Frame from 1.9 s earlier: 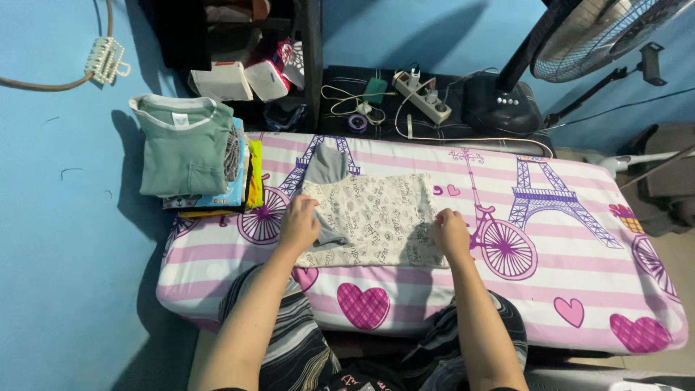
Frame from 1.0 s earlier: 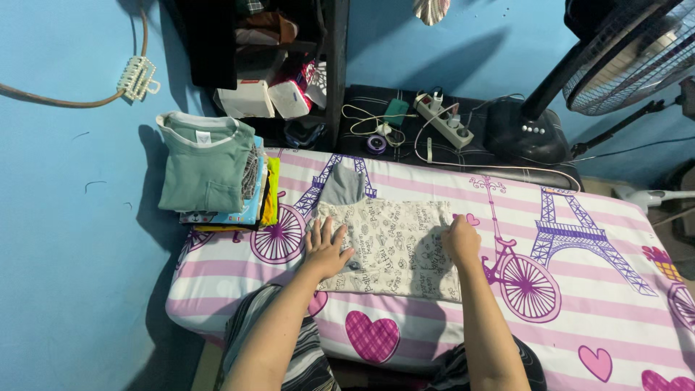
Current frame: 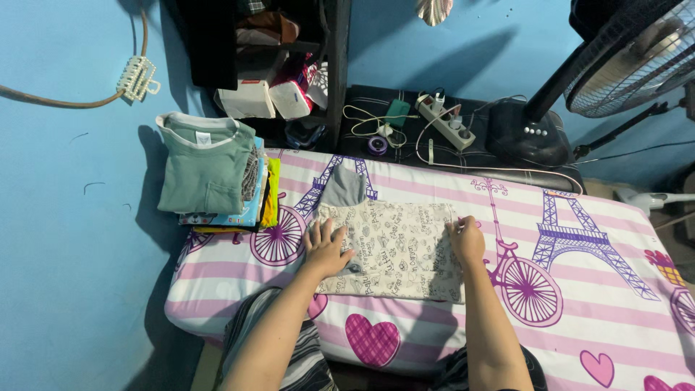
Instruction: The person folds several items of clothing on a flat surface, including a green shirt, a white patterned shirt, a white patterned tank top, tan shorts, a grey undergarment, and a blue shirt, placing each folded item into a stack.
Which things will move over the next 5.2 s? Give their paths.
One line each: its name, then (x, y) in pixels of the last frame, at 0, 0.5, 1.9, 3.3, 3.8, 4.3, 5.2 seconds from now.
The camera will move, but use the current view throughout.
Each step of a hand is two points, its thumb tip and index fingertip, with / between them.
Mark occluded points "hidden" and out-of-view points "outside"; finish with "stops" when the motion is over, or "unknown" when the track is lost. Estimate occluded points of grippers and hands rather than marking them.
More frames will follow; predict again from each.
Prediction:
white printed shirt with grey collar and sleeves: (389, 248) (388, 252) (388, 264) (387, 264) (390, 263) (394, 262) (342, 254)
left hand: (353, 252)/(343, 228) (341, 195)/(328, 196) (327, 241)/(324, 237) (366, 260)/(361, 237) (378, 268)/(360, 236) (403, 271)/(394, 241) (318, 217)/(336, 223)
right hand: (448, 225)/(462, 225) (441, 216)/(457, 209) (455, 268)/(450, 255) (443, 258)/(462, 266) (443, 258)/(460, 257) (453, 255)/(471, 247) (343, 236)/(367, 203)

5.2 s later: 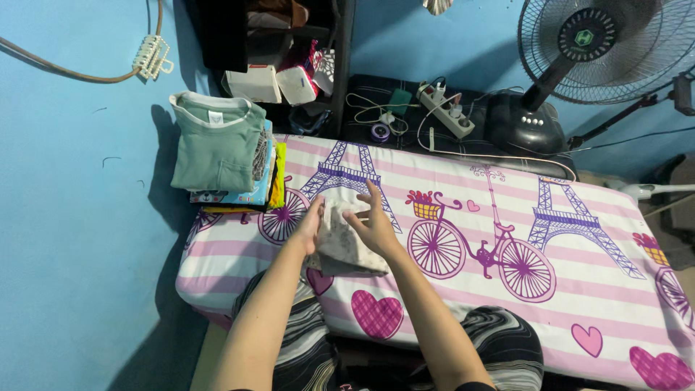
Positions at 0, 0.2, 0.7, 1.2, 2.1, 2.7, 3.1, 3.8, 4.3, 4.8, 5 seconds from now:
white printed shirt with grey collar and sleeves: (345, 234) (349, 242) (355, 246) (360, 244) (364, 226) (391, 212) (388, 212) (391, 209) (388, 220) stops
left hand: (323, 197)/(340, 205) (337, 224)/(335, 211) (351, 231)/(350, 205) (348, 226)/(343, 206) (344, 192)/(349, 199) (361, 224)/(357, 219) (365, 232)/(357, 227) (362, 227)/(362, 230) (360, 241)/(353, 239) (370, 230)/(363, 224) (371, 231)/(360, 219)
right hand: (348, 215)/(371, 184) (366, 220)/(374, 204) (365, 235)/(366, 218) (384, 227)/(396, 215) (382, 215)/(381, 207) (404, 244)/(402, 233) (412, 237)/(417, 236) (419, 227)/(418, 226) (418, 236)/(424, 236) (414, 218)/(424, 224) (414, 215)/(420, 222)

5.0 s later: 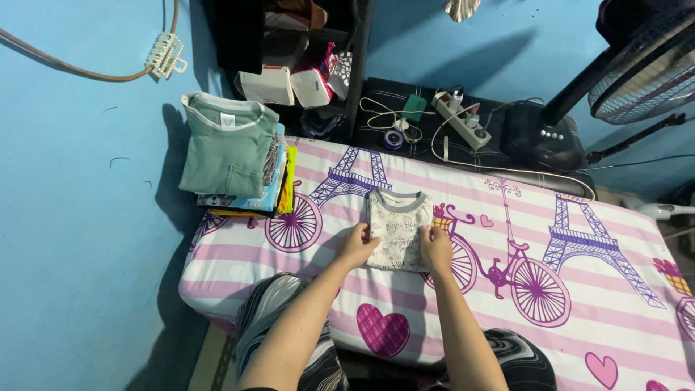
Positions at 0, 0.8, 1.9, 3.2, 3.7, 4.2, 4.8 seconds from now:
white printed shirt with grey collar and sleeves: (399, 231) (395, 243) (249, 140) (233, 154) stops
left hand: (379, 240)/(367, 228) (383, 235)/(377, 231) (209, 127)/(194, 107) (291, 182)/(294, 167) (557, 314)/(570, 305) outside outside
right hand: (423, 226)/(429, 233) (421, 236)/(415, 238) (289, 133)/(285, 116) (321, 197)/(320, 187) (637, 372)/(636, 364) outside outside

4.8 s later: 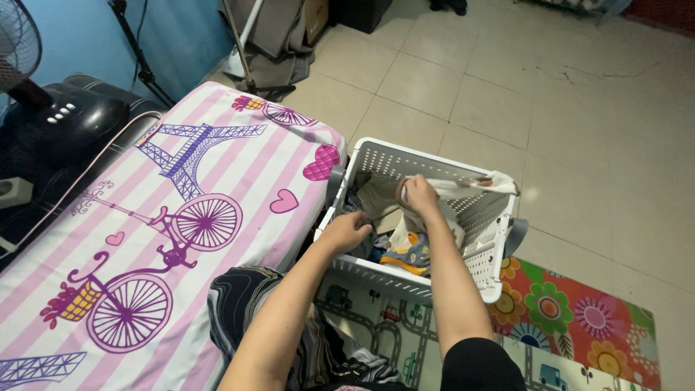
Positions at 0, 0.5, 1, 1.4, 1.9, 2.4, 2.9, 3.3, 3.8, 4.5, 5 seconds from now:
cream long-sleeved shirt with brown bear print: (434, 212) (339, 209) (124, 307) (75, 375) (69, 301) (49, 364) outside outside outside outside outside
left hand: (369, 229)/(364, 219) (328, 189)/(298, 148) (62, 279)/(69, 272) outside (11, 292)/(9, 282) outside outside outside outside outside outside
right hand: (409, 181)/(411, 185) (329, 125)/(327, 128) (107, 269)/(124, 247) (135, 298)/(146, 284) (100, 184)/(118, 183) outside (116, 297)/(143, 285) (119, 299)/(131, 292) (116, 268)/(139, 273) (131, 292)/(147, 287) (101, 267)/(103, 271)

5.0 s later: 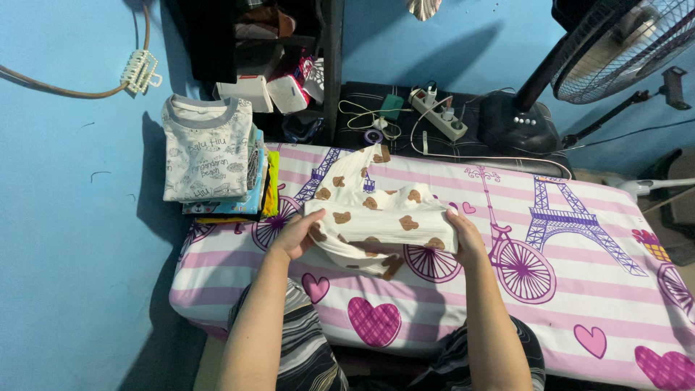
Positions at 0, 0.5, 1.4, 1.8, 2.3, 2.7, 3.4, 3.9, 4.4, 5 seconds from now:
cream long-sleeved shirt with brown bear print: (377, 220) (375, 219) (375, 221) (382, 174) (389, 221) (386, 220) (388, 216) (386, 220) (388, 212) (391, 211)
left hand: (322, 214)/(329, 216) (318, 210)/(327, 205) (311, 206)/(323, 206) (331, 164)/(326, 147) (333, 239)/(325, 229) (334, 260)/(327, 249) (341, 238)/(333, 230) (324, 242)/(327, 245) (327, 210)/(338, 211) (334, 209)/(345, 207)
right hand: (450, 212)/(440, 211) (434, 225)/(429, 230) (448, 218)/(441, 219) (462, 158)/(449, 154) (444, 247)/(451, 246) (443, 245)/(457, 237) (425, 257)/(428, 253) (435, 259)/(435, 256) (445, 235)/(454, 222) (357, 246)/(350, 236)

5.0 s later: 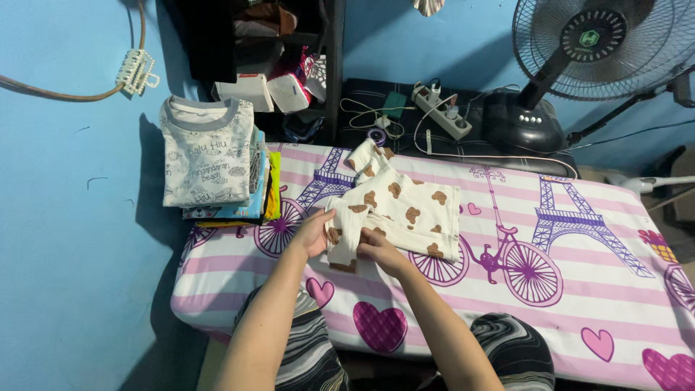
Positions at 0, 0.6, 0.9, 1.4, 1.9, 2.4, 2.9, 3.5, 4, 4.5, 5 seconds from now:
cream long-sleeved shirt with brown bear print: (391, 212) (392, 210) (390, 204) (395, 209) (394, 211) (394, 212) (387, 227) stops
left hand: (333, 210)/(344, 208) (335, 215)/(337, 212) (326, 208)/(316, 206) (336, 208)/(336, 216) (338, 212)/(333, 210) (337, 218)/(329, 212) (335, 245)/(333, 235) (344, 221)/(345, 220) (343, 214)/(338, 214) (336, 227)/(321, 219) (337, 255)/(333, 250)
right hand: (357, 248)/(350, 237) (410, 221)/(414, 210) (418, 227)/(429, 213) (451, 228)/(468, 226) (439, 236)/(454, 240) (441, 230)/(458, 230) (446, 242)/(454, 242) (439, 250)/(448, 245) stops

